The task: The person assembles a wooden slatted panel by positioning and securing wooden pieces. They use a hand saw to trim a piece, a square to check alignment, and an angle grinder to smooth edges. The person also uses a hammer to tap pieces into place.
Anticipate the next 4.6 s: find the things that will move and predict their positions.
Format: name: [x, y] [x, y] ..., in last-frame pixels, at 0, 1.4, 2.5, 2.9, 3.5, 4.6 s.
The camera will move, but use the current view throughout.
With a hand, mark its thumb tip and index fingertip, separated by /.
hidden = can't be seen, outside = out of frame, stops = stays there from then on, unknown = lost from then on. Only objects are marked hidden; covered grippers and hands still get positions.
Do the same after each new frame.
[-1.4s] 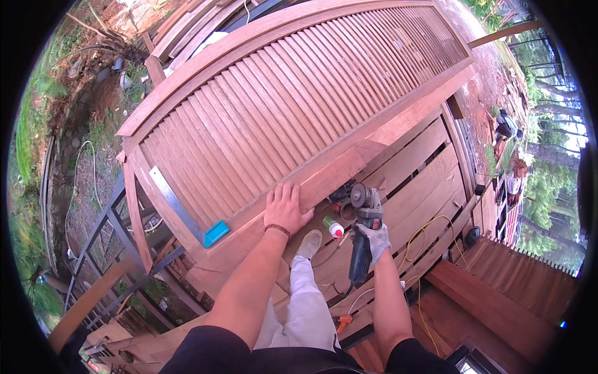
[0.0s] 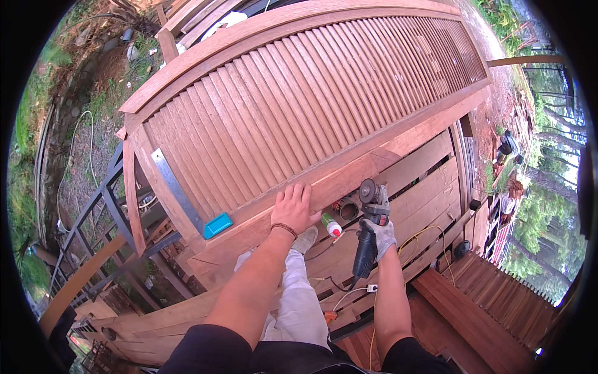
black angle grinder: [368, 227] [373, 219] [377, 207] [380, 201] [372, 222] [369, 295]
left hand: [318, 214]/[308, 186] [319, 213]/[309, 187] [320, 214]/[310, 187] [320, 214]/[310, 187] [320, 213]/[311, 186] [299, 193]/[287, 168]
right hand: [362, 221]/[367, 216] [367, 210]/[372, 207] [372, 196]/[378, 193] [375, 189]/[380, 186] [367, 212]/[373, 209] [380, 298]/[367, 281]

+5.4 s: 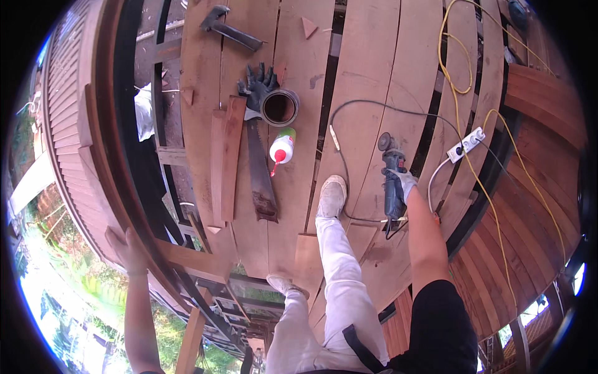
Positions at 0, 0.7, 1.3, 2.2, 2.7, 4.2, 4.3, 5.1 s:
black angle grinder: [392, 180] [402, 176] [402, 171] [394, 164] stops
left hand: [126, 229]/[109, 225] [123, 232]/[106, 227] [117, 233]/[106, 225] [115, 236]/[107, 224] [115, 236]/[106, 225] [121, 226]/[107, 216] stops
right hand: [384, 172]/[389, 169] [397, 173]/[403, 170] [400, 168]/[404, 168] [390, 163]/[405, 160] [388, 162]/[406, 167] [269, 216]/[262, 207] [271, 217]/[265, 207] [274, 226]/[267, 217]

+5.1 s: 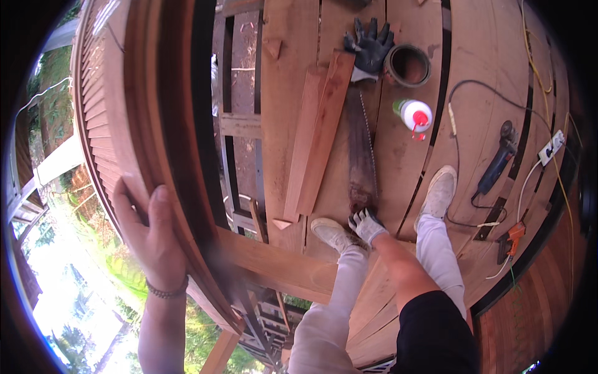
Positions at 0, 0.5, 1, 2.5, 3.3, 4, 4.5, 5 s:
hand saw with red-brown handle: [362, 157] [374, 161] [453, 272] outside outside outside outside [278, 12]
left hand: [158, 189]/[137, 171] [187, 177]/[146, 166] [206, 145]/[163, 138] [182, 8]/[158, 48] [197, 12]/[157, 47] [199, 12]/[156, 46] [195, 15]/[149, 44] [196, 17]/[151, 47]
right hand: [359, 229]/[350, 218] [379, 237]/[369, 220] [439, 322]/[455, 306] [446, 215]/[473, 51] [439, 306]/[520, 186] [390, 216]/outside [402, 264]/[490, 91] [422, 290]/[475, 172]

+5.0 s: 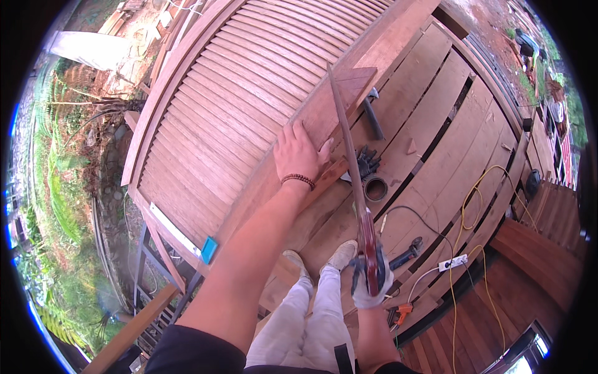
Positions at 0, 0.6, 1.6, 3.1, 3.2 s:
hand saw with red-brown handle: [357, 184] [356, 172] [356, 161] [337, 157] [336, 169]
left hand: [329, 141]/[297, 123] [329, 145]/[298, 125] [332, 147]/[301, 126] [315, 148]/[288, 125] [313, 148]/[286, 125]
right hand: [358, 257]/[373, 239] [358, 242]/[373, 226] [358, 231]/[376, 212] [337, 232]/[350, 217] [338, 244]/[350, 231]

